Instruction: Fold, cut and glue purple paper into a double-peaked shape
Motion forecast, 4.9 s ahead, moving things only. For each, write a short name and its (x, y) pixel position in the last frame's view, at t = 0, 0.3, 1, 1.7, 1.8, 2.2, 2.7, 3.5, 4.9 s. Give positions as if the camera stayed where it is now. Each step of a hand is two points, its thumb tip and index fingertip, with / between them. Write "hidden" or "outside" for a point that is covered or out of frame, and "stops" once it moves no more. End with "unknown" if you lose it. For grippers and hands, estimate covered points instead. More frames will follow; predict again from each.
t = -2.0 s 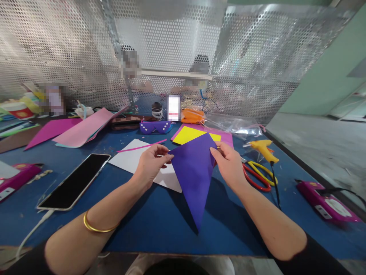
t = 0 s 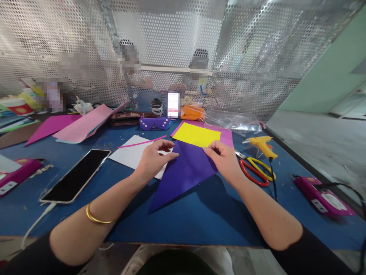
purple paper triangle: (184, 170) (182, 177) (183, 185) (167, 167) (167, 168) (187, 165) (199, 171) (211, 187) (218, 188)
left hand: (179, 153)/(174, 147) (180, 154)/(178, 148) (185, 159)/(180, 157) (173, 138)/(161, 141) (170, 136)/(160, 138) (168, 157)/(164, 158) (165, 165)/(164, 164) (161, 178)/(158, 160) (203, 198)/(203, 202)
right hand: (203, 147)/(210, 155) (198, 152)/(204, 159) (197, 154)/(202, 160) (199, 158)/(204, 156) (200, 155)/(205, 154) (200, 156)/(207, 156) (231, 171)/(237, 172) (228, 182)/(230, 177) (248, 187)/(244, 191)

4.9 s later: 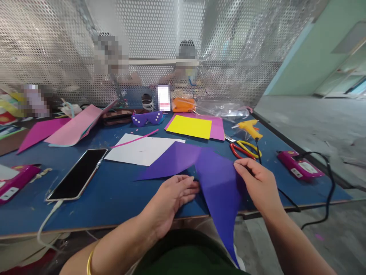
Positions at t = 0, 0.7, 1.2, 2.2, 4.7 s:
purple paper triangle: (210, 170) (192, 172) (192, 169) (194, 166) hidden
red and yellow scissors: (241, 147) (241, 147) (241, 147) (241, 147) (262, 183)
left hand: (196, 177)/(197, 181) (186, 178)/(187, 159) (175, 181)/(178, 170) (181, 205)/(184, 186) unknown
right hand: (235, 164)/(233, 169) (222, 192)/(217, 181) (188, 211)/(188, 186) (191, 213)/(190, 193) (256, 189)/(249, 176)

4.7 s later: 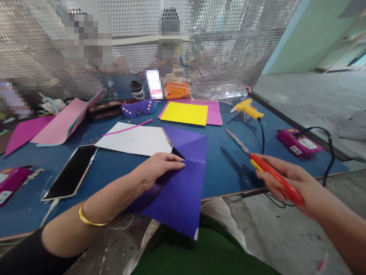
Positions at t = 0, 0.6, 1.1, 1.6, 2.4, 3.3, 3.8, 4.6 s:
red and yellow scissors: (260, 163) (264, 228) (244, 218) (245, 218) (244, 219) (240, 211) (240, 213) (234, 206)
right hand: (254, 170)/(247, 158) (280, 264)/(256, 216) (248, 236)/(233, 205) (254, 247)/(232, 205) (243, 226)/(228, 205) (238, 226)/(224, 211) (237, 223)/(223, 206) (230, 211)/(223, 217)

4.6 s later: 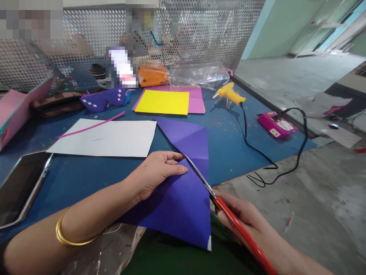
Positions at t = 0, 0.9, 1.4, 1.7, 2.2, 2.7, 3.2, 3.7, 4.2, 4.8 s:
purple paper triangle: (190, 140) (190, 136) (190, 136) (190, 136) (190, 136) (190, 136) (190, 136) (185, 130) (175, 138) (169, 164)
purple paper triangle: hidden (164, 181) (165, 167) (164, 150) (162, 153) (180, 102) (185, 87) stops
red and yellow scissors: (218, 202) (241, 159) (236, 153) stops
white paper sheet: (107, 137) (107, 137) (107, 137) (107, 137) (107, 137) (107, 137) (107, 137) (98, 140) (103, 137) (92, 143)
left hand: (191, 170)/(189, 160) (167, 151)/(166, 143) (156, 143)/(159, 134) (152, 133)/(154, 138) (157, 143)/(156, 146) (105, 107)/(115, 114) (135, 124)/(137, 125) (146, 135)/(146, 123) (132, 163)/(137, 151) (187, 219)/(184, 180)
right hand: (214, 209)/(209, 214) (239, 165)/(241, 154) (198, 156)/(198, 154) (189, 142)/(194, 143) (189, 136)/(192, 135) (188, 80)/(189, 91) (187, 120)/(190, 114) (213, 147)/(207, 147) (215, 164)/(206, 148) (206, 185)/(195, 174)

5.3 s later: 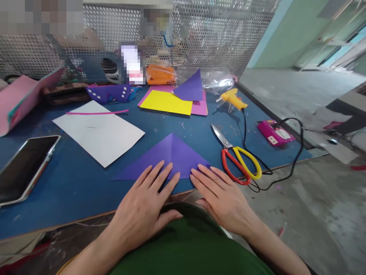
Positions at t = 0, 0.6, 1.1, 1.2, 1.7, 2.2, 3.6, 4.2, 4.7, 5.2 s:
purple paper triangle: (171, 157) (171, 157) (191, 164) (190, 165) (154, 158) (171, 181) (171, 192) (171, 191) (168, 191) (167, 193)
red and yellow scissors: (233, 156) (233, 156) (231, 154) (230, 153) (232, 152) (214, 163) (200, 175) (201, 179) (199, 181) (200, 184)
left hand: (181, 211)/(180, 175) (167, 209)/(165, 180) (183, 167)/(191, 151) (189, 171)/(197, 150) (179, 133)/(174, 131) (162, 143)/(162, 136) (167, 143)/(166, 140) stops
right hand: (199, 196)/(192, 178) (206, 194)/(199, 178) (238, 163)/(236, 152) (238, 163)/(236, 153) (237, 160)/(235, 144) (215, 182)/(207, 159) (190, 188)/(184, 173) (194, 194)/(184, 176) (186, 193)/(179, 182) (189, 190)/(177, 186)

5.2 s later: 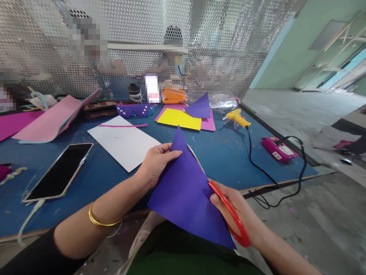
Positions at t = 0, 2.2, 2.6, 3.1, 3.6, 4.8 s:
purple paper triangle: (184, 196) (194, 224) (190, 225) (184, 202) (189, 187) (200, 175)
red and yellow scissors: (214, 188) (186, 164) (210, 193) (228, 177) (230, 170) (237, 158)
left hand: (186, 153)/(184, 150) (181, 167)/(178, 165) (183, 169)/(180, 167) (174, 157)/(169, 153) (183, 173)/(178, 168) (163, 153)/(174, 162)
right hand: (207, 191)/(193, 190) (202, 208)/(189, 185) (205, 202)/(192, 189) (222, 186)/(212, 172) (215, 177)/(212, 165) (208, 164)/(210, 167)

